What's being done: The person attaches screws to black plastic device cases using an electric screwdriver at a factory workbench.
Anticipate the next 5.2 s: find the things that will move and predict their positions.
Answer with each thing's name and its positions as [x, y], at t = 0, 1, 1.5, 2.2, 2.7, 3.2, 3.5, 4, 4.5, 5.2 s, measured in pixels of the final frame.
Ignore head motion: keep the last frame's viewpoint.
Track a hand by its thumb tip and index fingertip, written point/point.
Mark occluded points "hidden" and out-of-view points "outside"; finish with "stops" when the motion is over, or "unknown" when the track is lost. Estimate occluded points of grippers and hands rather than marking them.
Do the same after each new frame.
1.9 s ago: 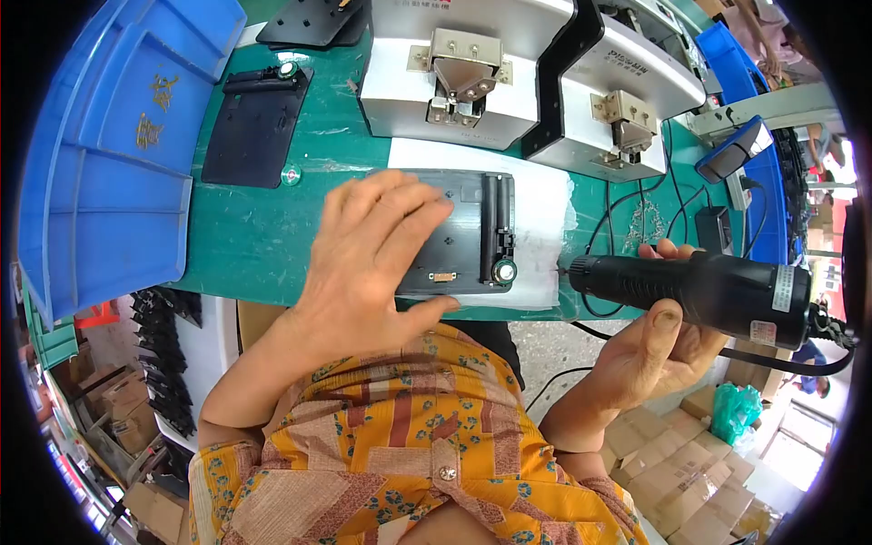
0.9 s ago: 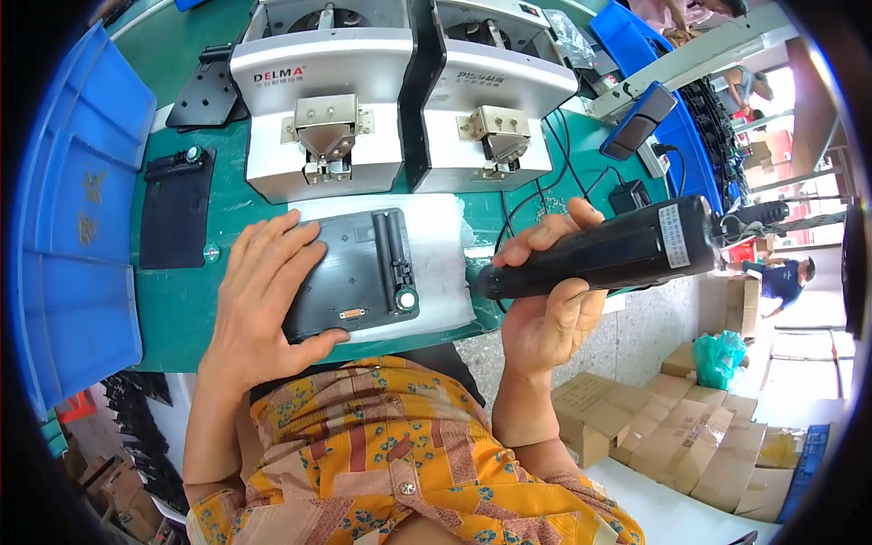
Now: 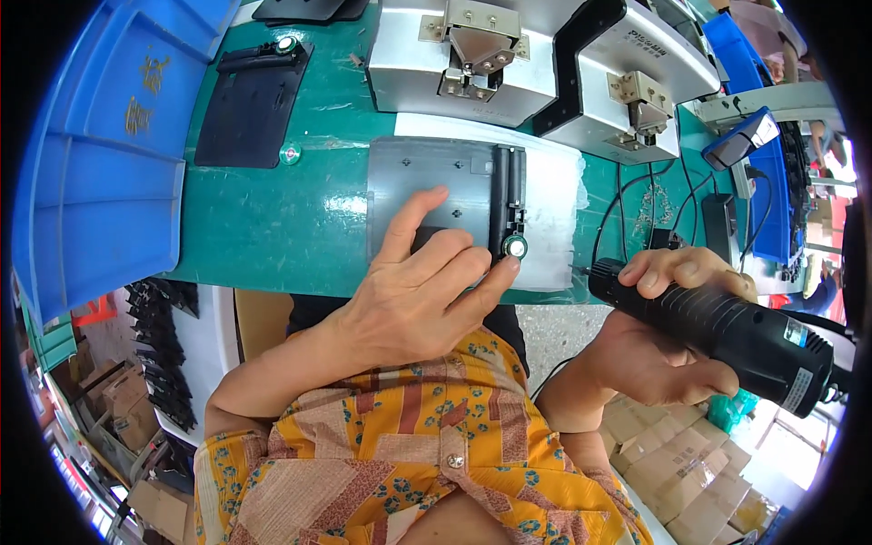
black electric screwdriver: [711, 328] [757, 118] [692, 44] [705, 95] [695, 264] [680, 260] [668, 259] [670, 284] [749, 232] [697, 56]
left hand: [473, 293]/[505, 266] [486, 293]/[515, 257] [490, 292]/[513, 257] [484, 297]/[516, 259] [474, 290]/[515, 256] [471, 289]/[513, 253] [473, 295]/[511, 257] [482, 297]/[510, 259] [498, 292]/[512, 267] [499, 296]/[510, 270]

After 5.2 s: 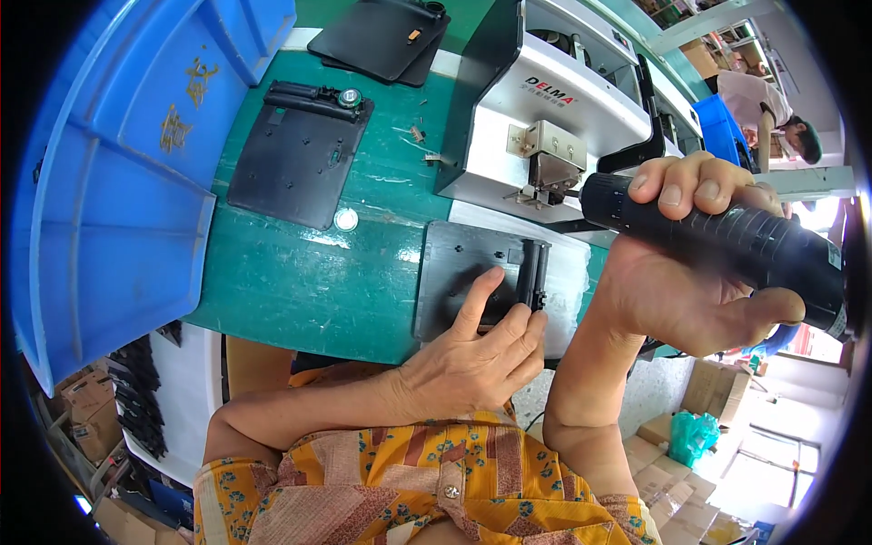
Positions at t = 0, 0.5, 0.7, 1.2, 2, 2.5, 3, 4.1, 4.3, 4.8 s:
black electric screwdriver: [715, 241] [713, 231] [711, 227] [721, 253] [717, 254] [710, 238] [711, 253] [690, 387] [672, 394] [660, 391]
left hand: [514, 362]/[526, 342] [513, 364]/[526, 342] [513, 364]/[525, 342] [518, 365]/[524, 342] [518, 367]/[524, 341] [518, 364]/[524, 341] [518, 366]/[525, 341] [505, 342]/[530, 322] [496, 338]/[533, 321] [493, 326]/[529, 318]
right hand: [788, 359]/[769, 200] [785, 349]/[760, 192] [783, 349]/[760, 183] [788, 382]/[777, 214] [781, 399]/[775, 220] [771, 383]/[756, 199] [775, 406]/[772, 217] [726, 455]/[729, 360] [703, 468]/[708, 371] [694, 469]/[695, 367]

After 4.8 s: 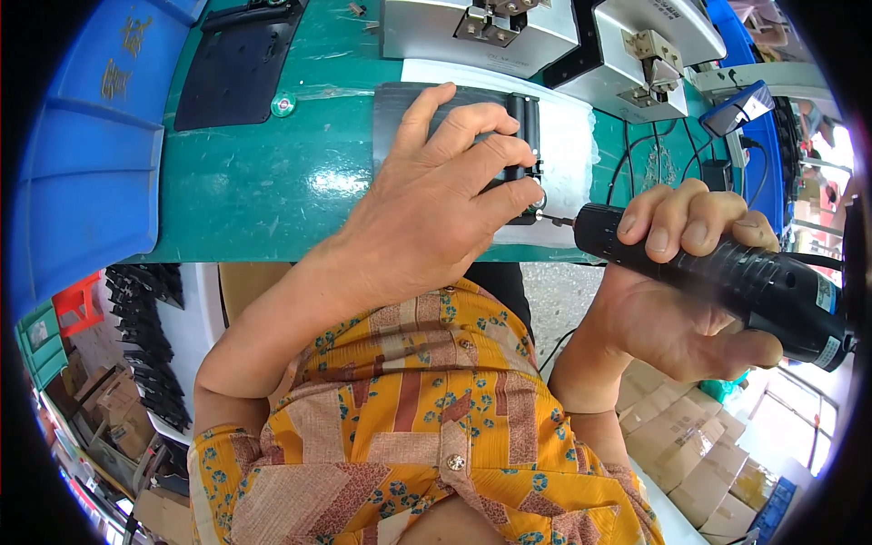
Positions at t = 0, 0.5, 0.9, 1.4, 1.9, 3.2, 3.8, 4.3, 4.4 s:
black electric screwdriver: [715, 272] [708, 265] [698, 287] [727, 323] [729, 260] [726, 211] [762, 267] [798, 231] [807, 202]
left hand: [482, 209]/[525, 193] [479, 208]/[527, 193] [484, 209]/[526, 196] [485, 201]/[525, 190] [486, 218]/[516, 212] [425, 229]/[471, 215] [469, 229]/[519, 217] [485, 233]/[522, 216] [486, 230]/[522, 217]
right hand: [765, 403]/[762, 229] [753, 425]/[751, 212] [715, 466]/[735, 231] [738, 445]/[773, 294] [765, 357]/[761, 225] [782, 221]/[765, 141] [759, 313]/[742, 204] [817, 314]/[827, 195] [827, 295]/[827, 164]

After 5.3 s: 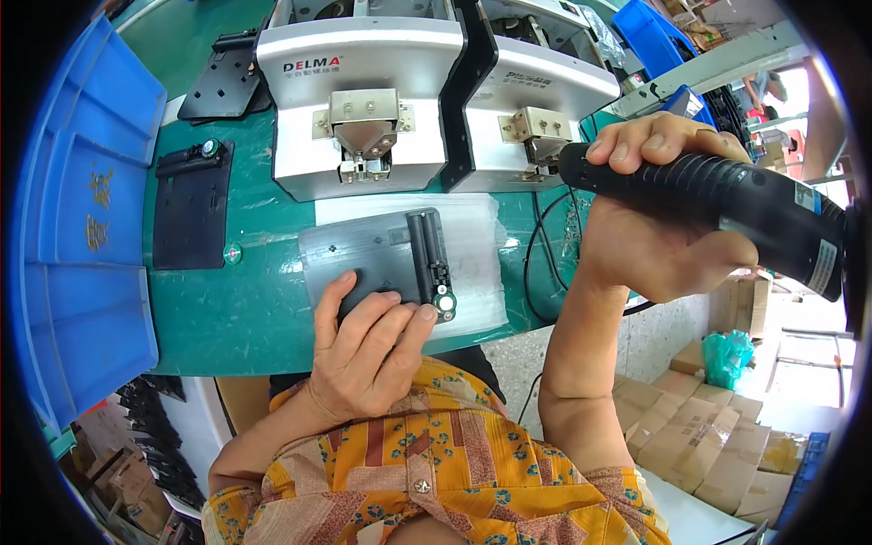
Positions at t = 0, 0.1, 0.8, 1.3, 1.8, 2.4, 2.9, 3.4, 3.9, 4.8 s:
black electric screwdriver: [706, 193] [701, 195] [670, 249] [578, 340] [566, 344] [550, 349] [538, 351] [523, 352] [494, 357] [554, 388]
left hand: [413, 332]/[426, 312] [412, 334]/[425, 312] [397, 334]/[409, 316] [375, 344]/[383, 331] [374, 326]/[381, 316] [370, 331]/[381, 318] [371, 330]/[378, 319] [377, 330]/[379, 320] [380, 333]/[382, 321] [384, 323]/[380, 316]
right hand: [748, 310]/[718, 140] [741, 323]/[710, 139] [772, 326]/[710, 184] [675, 456]/[629, 296] [663, 462]/[612, 308] [644, 479]/[589, 314] [645, 470]/[562, 316] [622, 466]/[545, 310] [591, 495]/[491, 326] [549, 469]/[510, 326]

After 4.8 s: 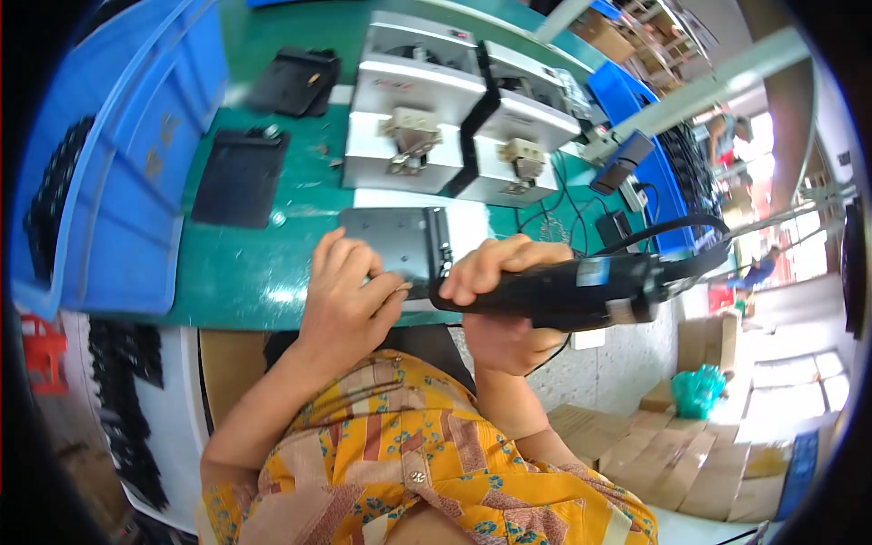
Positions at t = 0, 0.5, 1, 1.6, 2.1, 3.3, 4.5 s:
black electric screwdriver: [552, 290] [672, 206] [647, 177] [628, 125] [645, 183] [628, 164] [533, 261]
left hand: [397, 297]/[396, 288] [389, 302]/[394, 289] [387, 303]/[395, 288] [389, 303]/[392, 287] [392, 301]/[394, 288] [387, 299]/[392, 286] [380, 325]/[379, 307]
right hand: [559, 350]/[516, 259] [719, 257]/[693, 171] [689, 228]/[647, 144] [654, 140]/[602, 96] [684, 216]/[641, 145] [683, 185]/[616, 130] [641, 302]/[544, 216]

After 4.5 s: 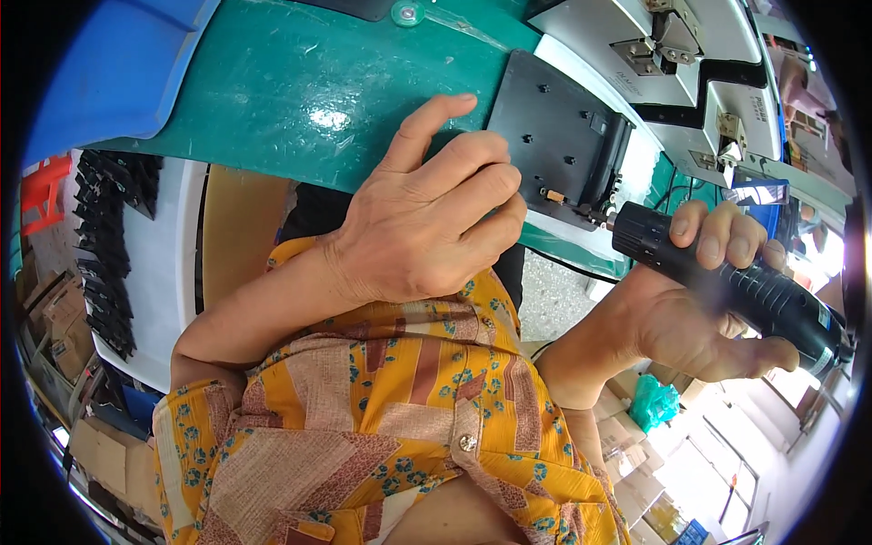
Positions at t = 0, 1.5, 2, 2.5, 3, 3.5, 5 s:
black electric screwdriver: [729, 279] [709, 295] [704, 367] [716, 281] [716, 257] [718, 252] [722, 279]
black plastic device case: [556, 143] [556, 143] [556, 143] [548, 140] [607, 146] [329, 221] [134, 188]
left hand: [488, 226]/[505, 206] [493, 231]/[502, 209] [505, 240]/[510, 227] [516, 173]/[515, 74] [585, 131]/[561, 106] [271, 213]/[290, 184] [167, 197]/[124, 193]
right hand: [777, 396]/[778, 258] [725, 451]/[757, 249] [636, 505]/[726, 307] [740, 331]/[743, 249] [754, 287]/[731, 217] [762, 281]/[737, 211] [752, 300]/[729, 240]

